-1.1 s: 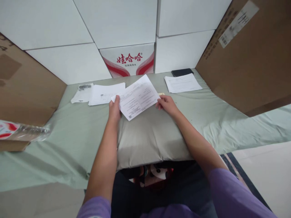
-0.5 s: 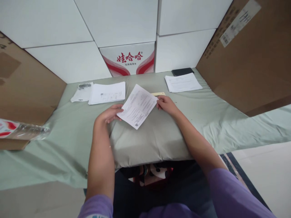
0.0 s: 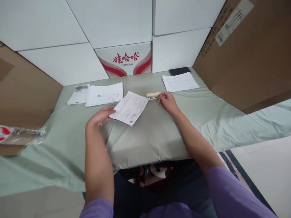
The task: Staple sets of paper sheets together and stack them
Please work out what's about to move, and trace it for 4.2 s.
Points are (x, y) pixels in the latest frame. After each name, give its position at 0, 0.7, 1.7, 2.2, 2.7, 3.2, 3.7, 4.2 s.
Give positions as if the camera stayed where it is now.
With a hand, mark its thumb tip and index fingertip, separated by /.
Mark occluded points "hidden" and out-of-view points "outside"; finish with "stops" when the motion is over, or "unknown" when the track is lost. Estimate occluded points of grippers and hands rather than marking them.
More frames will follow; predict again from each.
printed paper set with dense text: (130, 108) (131, 108) (129, 108) (129, 109) (128, 107) (128, 107) (125, 104) (128, 92)
left hand: (117, 112)/(118, 109) (119, 112)/(120, 108) (119, 111)/(120, 109) (119, 111)/(120, 109) (119, 111)/(120, 109) (119, 111)/(120, 109) (115, 109)/(115, 106) (119, 102)/(118, 99)
right hand: (159, 96)/(159, 97) (154, 86)/(152, 88) (148, 88)/(150, 92) (149, 89)/(149, 90) (149, 92)/(147, 90) (149, 90)/(147, 91) (153, 87)/(153, 87) (137, 104)/(137, 106)

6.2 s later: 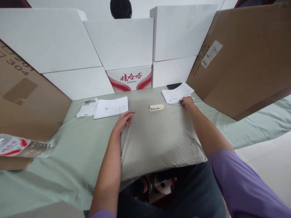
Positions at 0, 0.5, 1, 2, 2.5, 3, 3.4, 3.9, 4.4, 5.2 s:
printed paper set with QR code: (111, 107) (111, 107) (111, 107) (112, 107) (114, 106) (114, 105) (119, 103) (124, 102) (127, 99) (130, 101)
left hand: (133, 115)/(135, 113) (133, 115)/(135, 113) (118, 115)/(117, 109) (118, 115)/(117, 110) (117, 114)/(119, 110) (115, 113)/(118, 110) (119, 112)/(123, 111) (118, 112)/(121, 109) (104, 109)/(102, 105) (123, 110)/(123, 110)

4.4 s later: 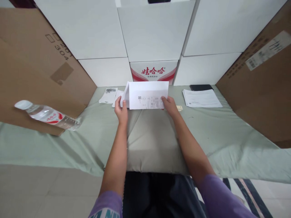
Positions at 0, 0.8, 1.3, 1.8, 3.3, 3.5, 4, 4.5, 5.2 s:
printed paper set with QR code: (146, 95) (149, 97) (146, 105) (147, 107) (156, 111) (159, 114) (162, 113) stops
left hand: (123, 101)/(121, 96) (140, 105)/(139, 104) (145, 116)/(149, 115) (147, 116)/(148, 116) (143, 111)/(138, 97) (146, 110)/(142, 100) (149, 112)/(148, 107) (153, 113)/(153, 110) (152, 112)/(151, 111)
right hand: (161, 95)/(161, 101) (160, 100)/(160, 97) (159, 105)/(157, 99) (158, 108)/(155, 104) (174, 113)/(173, 114) (173, 113)/(176, 103) (174, 111)/(172, 109) (173, 110)/(170, 109) (171, 111)/(170, 110)

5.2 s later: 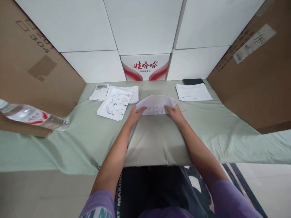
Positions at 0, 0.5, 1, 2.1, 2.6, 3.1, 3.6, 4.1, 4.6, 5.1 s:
printed paper set with QR code: (156, 105) (156, 107) (146, 104) (147, 111) (141, 110) (145, 111) (148, 113) stops
cream stapler: (171, 102) (171, 102) (171, 102) hidden (167, 103) (167, 103) (163, 103) (165, 106) stops
left hand: (145, 107)/(145, 106) (142, 105)/(143, 106) (129, 98)/(130, 103) (135, 112)/(136, 113) (137, 110)/(136, 110) unknown
right hand: (164, 105)/(163, 105) (162, 105)/(162, 104) (160, 108)/(160, 108) (164, 107)/(163, 101) (172, 102)/(173, 101) (174, 102)/(172, 101) (160, 98)/(160, 102) (164, 100)/(162, 101) (164, 100)/(162, 100) (164, 100)/(162, 97)

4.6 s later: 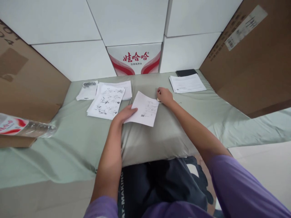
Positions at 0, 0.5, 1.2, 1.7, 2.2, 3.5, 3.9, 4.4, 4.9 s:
printed paper set with QR code: (144, 110) (144, 110) (143, 115) (143, 115) (143, 115) (162, 128) (200, 77) (190, 82) (189, 82)
cream stapler: (160, 99) (161, 99) (161, 100) (164, 99) stops
left hand: (138, 109)/(140, 108) (138, 109)/(139, 107) (132, 103)/(129, 103) unknown

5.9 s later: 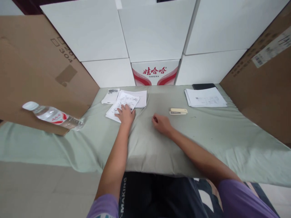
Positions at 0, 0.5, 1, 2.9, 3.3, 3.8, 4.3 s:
right hand: (153, 119)/(153, 121) (153, 119)/(154, 121) (152, 119)/(152, 120) (144, 100)/(144, 99) (144, 99)/(144, 98) (144, 99)/(146, 97) (151, 93)/(149, 92)

